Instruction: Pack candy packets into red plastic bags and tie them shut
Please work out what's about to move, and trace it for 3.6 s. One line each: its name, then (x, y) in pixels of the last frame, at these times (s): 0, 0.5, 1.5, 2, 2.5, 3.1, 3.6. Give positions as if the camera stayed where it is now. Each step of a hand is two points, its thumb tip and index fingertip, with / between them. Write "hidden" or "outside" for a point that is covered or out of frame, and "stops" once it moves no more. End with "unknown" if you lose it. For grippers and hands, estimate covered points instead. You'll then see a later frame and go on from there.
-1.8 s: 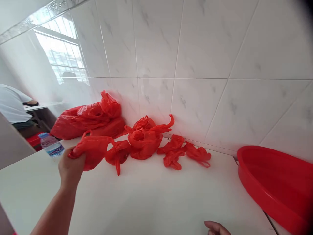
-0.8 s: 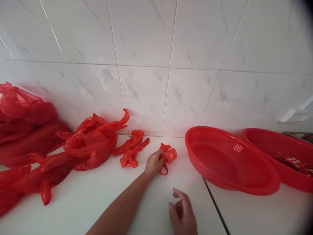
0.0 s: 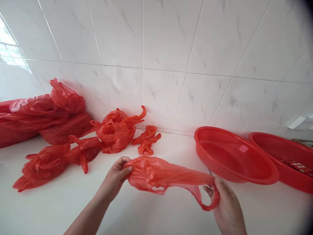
red plastic bag: (161, 175) (152, 180) (177, 190) (175, 196) (173, 212) (173, 196) (177, 197)
left hand: (133, 164)/(129, 162) (136, 160)/(140, 165) (151, 188)/(148, 195) outside (145, 199)/(153, 197) (149, 201)/(151, 211) (138, 193)/(144, 205)
right hand: (214, 177)/(210, 180) (173, 204)/(173, 180) (189, 202)/(187, 199) (173, 187)/(174, 199) (186, 204)/(181, 201) (196, 198)/(188, 198) (197, 168)/(192, 168)

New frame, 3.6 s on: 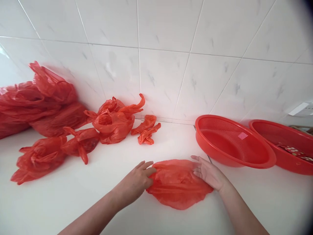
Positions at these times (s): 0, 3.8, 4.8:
red plastic bag: (179, 184) (181, 173) (181, 173)
red plastic colander basket: (285, 146) outside outside
left hand: (141, 181)/(147, 192) (220, 142)/(202, 136) unknown
right hand: (198, 156)/(192, 156) outside outside

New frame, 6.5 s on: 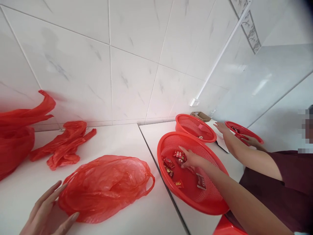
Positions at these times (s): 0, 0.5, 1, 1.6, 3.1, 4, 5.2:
red plastic bag: (107, 187) (107, 187) (107, 187) (107, 187) (107, 187) (115, 191) (57, 221)
bunch of red candy packets: hidden hidden (127, 185) (106, 187) (106, 187) (106, 187) hidden
single red candy packet: (201, 181) (201, 181) (201, 181) (201, 181) (190, 165) (123, 181) hidden

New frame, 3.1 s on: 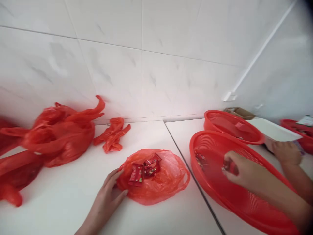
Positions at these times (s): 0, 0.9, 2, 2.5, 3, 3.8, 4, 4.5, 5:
red plastic bag: (154, 176) (151, 177) (123, 185) (133, 176) (130, 176) (130, 190) (131, 190) (139, 187) (136, 184)
single red candy packet: (228, 167) (156, 170) hidden hidden hidden hidden hidden hidden hidden
left hand: (124, 187)/(124, 171) (119, 186)/(121, 172) (68, 202)/(61, 161) (118, 162)/(123, 160) (118, 160)/(121, 157) (122, 161)/(130, 156) (119, 159)/(129, 155) (128, 170)/(139, 169) (125, 169)/(136, 159)
right hand: (226, 164)/(228, 158) (194, 194)/(198, 188) (176, 148)/(183, 131) (154, 133)/(153, 135) (152, 138)/(139, 147) (131, 159)/(123, 162) (134, 163)/(124, 164) (139, 159)/(138, 163) (138, 160)/(134, 158)

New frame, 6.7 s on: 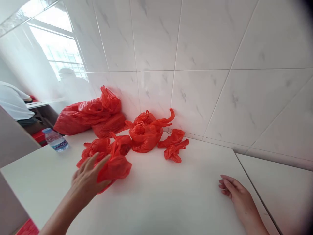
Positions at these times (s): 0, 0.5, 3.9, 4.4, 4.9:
red plastic bag: (112, 168) (105, 160) (108, 165) stops
red plastic bag: (175, 151) (175, 151) (208, 217) (211, 225) outside
left hand: (105, 176)/(108, 160) (114, 164)/(103, 153) (184, 199)/(191, 209) unknown
right hand: (223, 179)/(221, 177) (218, 180)/(216, 177) outside/(223, 212) outside (232, 203)/(223, 212)

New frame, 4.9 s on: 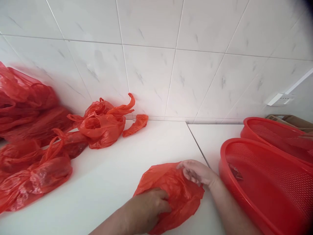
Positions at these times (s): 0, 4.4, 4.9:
red plastic bag: (171, 195) (170, 202) (170, 202)
right hand: (183, 161)/(179, 169) (223, 211)/(217, 197) unknown

